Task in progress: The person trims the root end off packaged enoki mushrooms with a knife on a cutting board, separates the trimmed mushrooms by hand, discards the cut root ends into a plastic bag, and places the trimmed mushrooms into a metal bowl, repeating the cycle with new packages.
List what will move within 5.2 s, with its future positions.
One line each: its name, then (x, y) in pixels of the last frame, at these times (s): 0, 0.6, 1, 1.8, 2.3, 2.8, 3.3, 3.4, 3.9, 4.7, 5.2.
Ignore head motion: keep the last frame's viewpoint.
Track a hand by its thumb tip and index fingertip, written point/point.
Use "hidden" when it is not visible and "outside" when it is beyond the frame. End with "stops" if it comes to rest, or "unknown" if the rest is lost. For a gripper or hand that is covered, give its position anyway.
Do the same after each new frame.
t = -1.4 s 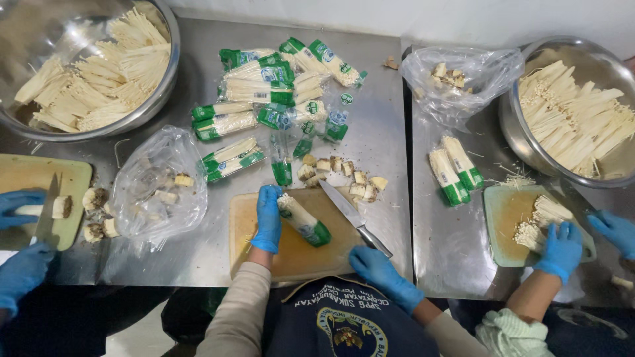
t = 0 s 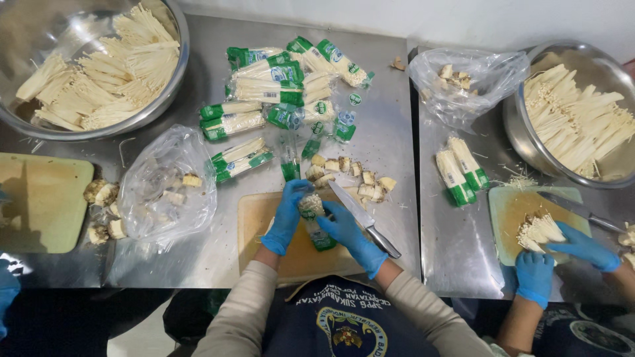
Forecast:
enoki mushroom bunch: (315, 216) (317, 220) (321, 220) (340, 217) (355, 207) (388, 188) (387, 187) (379, 182) (337, 167) (333, 233) (323, 232)
green and clear enoki wrapper: (319, 232) (309, 241) (315, 241) (328, 227) (341, 213) (317, 186) (304, 134) stops
steel kitchen knife: (363, 218) (363, 218) (363, 218) (363, 218) (363, 218) (363, 218) (363, 218) (363, 218) (366, 217) (375, 223) (358, 238)
left hand: (302, 190)/(306, 181) (311, 198)/(312, 193) (312, 196)/(316, 192) (316, 193)/(320, 179) (336, 233)/(326, 192) (298, 194)/(300, 174) (365, 207)/(352, 158) (374, 206)/(359, 166) (330, 157)/(334, 148) (351, 235)/(341, 217) (344, 235)/(333, 211)
right hand: (317, 218)/(318, 202) (321, 226)/(320, 213) (325, 225)/(322, 208) (348, 212)/(342, 198) (370, 194)/(355, 184) (410, 184)/(390, 172) (413, 189)/(394, 175) (409, 185)/(389, 172) (371, 214)/(370, 204) (377, 242)/(380, 229) (362, 258)/(364, 245)

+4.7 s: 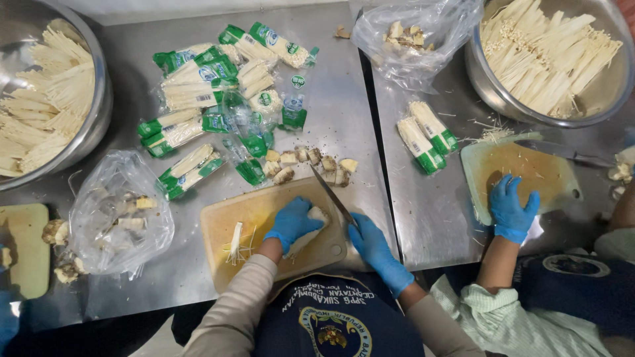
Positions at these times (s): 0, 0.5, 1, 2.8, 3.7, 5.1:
enoki mushroom bunch: (306, 226) (298, 222) (291, 222) (510, 235) stops
steel kitchen knife: (342, 209) (329, 226) (325, 226) (335, 223) (301, 227) (309, 240)
enoki mushroom bunch: (189, 164) (189, 164) (189, 164) (189, 164) (184, 168) (283, 223)
green and clear enoki wrapper: (181, 170) (181, 170) (181, 170) (181, 170) (174, 173) (281, 224)
left hand: (323, 225)/(312, 208) (318, 225)/(302, 203) (318, 224)/(304, 203) (295, 132)/(292, 112) (210, 135)/(207, 132) (285, 219)/(284, 211)
right hand: (350, 227)/(352, 213) (337, 246)/(338, 232) (331, 235)/(333, 232) (362, 230)/(361, 204) (305, 235)/(300, 214) (296, 212)/(296, 208)

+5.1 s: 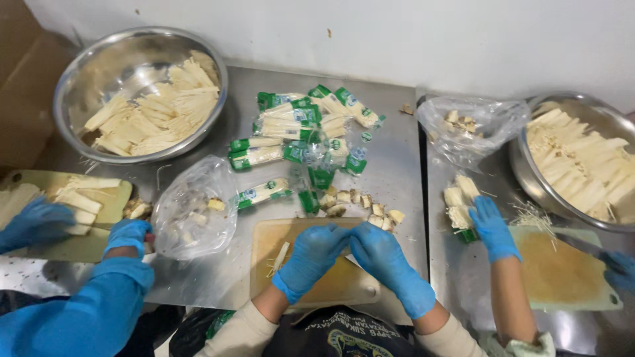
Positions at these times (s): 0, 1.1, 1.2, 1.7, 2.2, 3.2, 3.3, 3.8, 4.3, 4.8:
enoki mushroom bunch: (342, 246) (347, 248) (347, 251) (349, 246) (350, 241) (275, 206) (255, 210) (251, 236) (310, 236) (327, 227)
green and clear enoki wrapper: (342, 246) (348, 249) (348, 251) (349, 246) (351, 241) (309, 208) (291, 211) (270, 244) (320, 251) (338, 246)
left hand: (346, 242)/(347, 235) (350, 238)/(348, 233) (352, 241)/(348, 240) (352, 244)/(353, 240) (347, 233)/(348, 229) (225, 197)/(230, 197) (206, 201)/(210, 201) (202, 212)/(213, 214) (286, 204)/(293, 198) (334, 234)/(338, 228)
right hand: (354, 239)/(354, 237) (355, 240)/(355, 238) (358, 241)/(357, 238) (359, 232)/(360, 242) (357, 224)/(356, 227) (413, 230)/(408, 228) (413, 228)/(409, 226) (329, 239)/(327, 233) (316, 260)/(312, 234) (345, 244)/(348, 235)

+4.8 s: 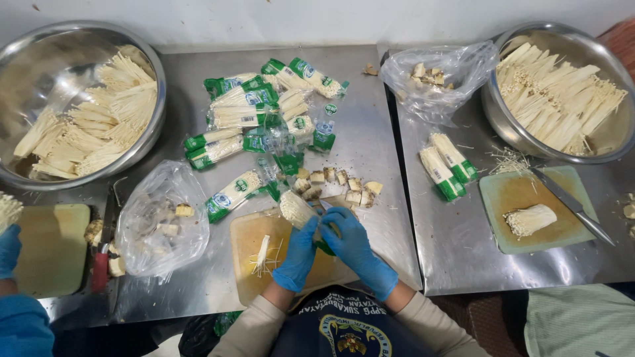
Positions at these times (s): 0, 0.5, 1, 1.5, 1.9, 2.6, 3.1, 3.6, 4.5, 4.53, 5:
enoki mushroom bunch: (302, 215) (306, 215) (318, 218) (332, 229) (339, 230) (341, 221) (345, 211) (346, 221) (349, 222) (350, 220) (353, 216)
green and clear enoki wrapper: (316, 233) (317, 238) (319, 231) (328, 240) (334, 241) (335, 235) (337, 227) (339, 239) stops
left hand: (312, 219)/(316, 211) (316, 224)/(316, 213) (331, 232)/(317, 208) (330, 193)/(322, 188) (332, 189)/(326, 192) (328, 180)/(328, 183) (340, 199)/(332, 199) (343, 214)/(339, 214) (321, 203)/(322, 203) (320, 203)/(322, 203) (328, 205)/(326, 201)
right hand: (323, 229)/(325, 219) (330, 222)/(332, 211) (325, 223)/(323, 217) (347, 213)/(326, 208) (356, 210)/(332, 209) (353, 211)/(330, 210) (352, 209)/(335, 202) (353, 212)/(334, 209) (345, 227)/(340, 210) (348, 225)/(343, 209) (356, 216)/(344, 199)

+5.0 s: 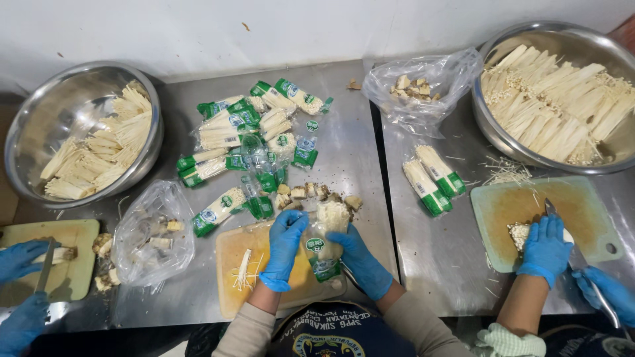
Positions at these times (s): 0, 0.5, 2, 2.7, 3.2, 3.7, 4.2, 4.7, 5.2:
steel kitchen knife: hidden (340, 259) (338, 238) (335, 260) (322, 245) (341, 242) (349, 247) stops
enoki mushroom bunch: (329, 231) (372, 182) (315, 251) (307, 255) (308, 250) (303, 249) (304, 266) (316, 268) (316, 248)
green and clear enoki wrapper: (321, 252) (308, 220) (330, 142) stops
brown enoki root end: hidden hidden hidden (321, 240) (321, 237) (325, 223) stops
left hand: (304, 220)/(303, 216) (267, 202)/(269, 203) (316, 269)/(311, 230) (323, 258)/(307, 233) (323, 256)/(308, 233) (315, 255)/(302, 230) (294, 240)/(313, 238) (300, 246)/(308, 238) (259, 248)/(260, 240)
right hand: (329, 231)/(322, 214) (384, 178)/(377, 165) (345, 260)/(348, 244) (340, 277)/(340, 258) (333, 261)/(331, 251) (347, 253)/(350, 245) (301, 259)/(304, 237) (314, 254)/(305, 249) (314, 243)/(318, 222)

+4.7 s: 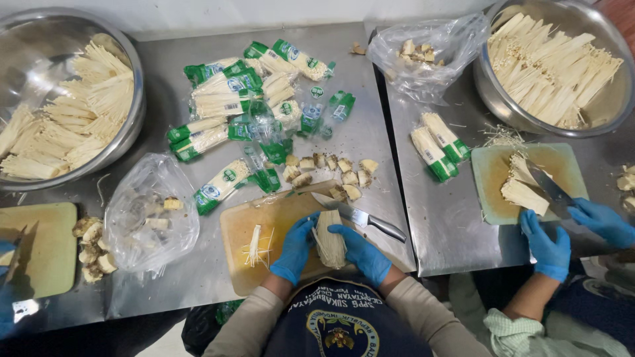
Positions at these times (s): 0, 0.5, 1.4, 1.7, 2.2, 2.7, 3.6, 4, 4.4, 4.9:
green and clear enoki wrapper: (271, 143) (271, 143) (271, 143) (271, 143) (271, 143) (271, 143) (282, 123) (283, 124) (282, 136) hidden
enoki mushroom bunch: (329, 239) (331, 219) (314, 233) (312, 228) (377, 186) (444, 154) stops
green and clear enoki wrapper: (336, 111) (336, 111) (336, 111) (336, 111) (336, 111) (336, 111) (311, 105) (310, 104) (297, 100) (297, 100)
sealed green enoki package: (222, 185) (222, 185) (222, 185) (222, 185) (222, 185) (222, 185) (222, 185) (222, 185) (221, 171) (256, 139)
empty green and clear wrapper: (263, 173) (263, 173) (263, 173) (263, 173) (263, 173) (263, 173) (274, 138) (277, 147) (281, 164) (281, 164)
empty green wrapper with blue logo: (311, 115) (311, 115) (311, 115) (311, 115) (311, 115) (311, 115) (300, 117) (293, 119) (287, 121) hidden
left hand: (311, 219)/(317, 210) (267, 223)/(266, 215) (318, 241)/(312, 224) (294, 246)/(285, 212) (305, 246)/(311, 239) (278, 249)/(273, 242) (293, 135)/(259, 120) (282, 155)/(270, 138) (237, 179)/(216, 166) (263, 159)/(231, 118)
right hand: (327, 225)/(315, 221) (328, 215)/(328, 193) (311, 241)/(303, 221) (317, 237)/(310, 220) (391, 180)/(390, 164) (451, 135)/(454, 125) (300, 126)/(304, 95) (287, 115)/(306, 92) (313, 101)/(336, 77) (274, 129)/(274, 127)

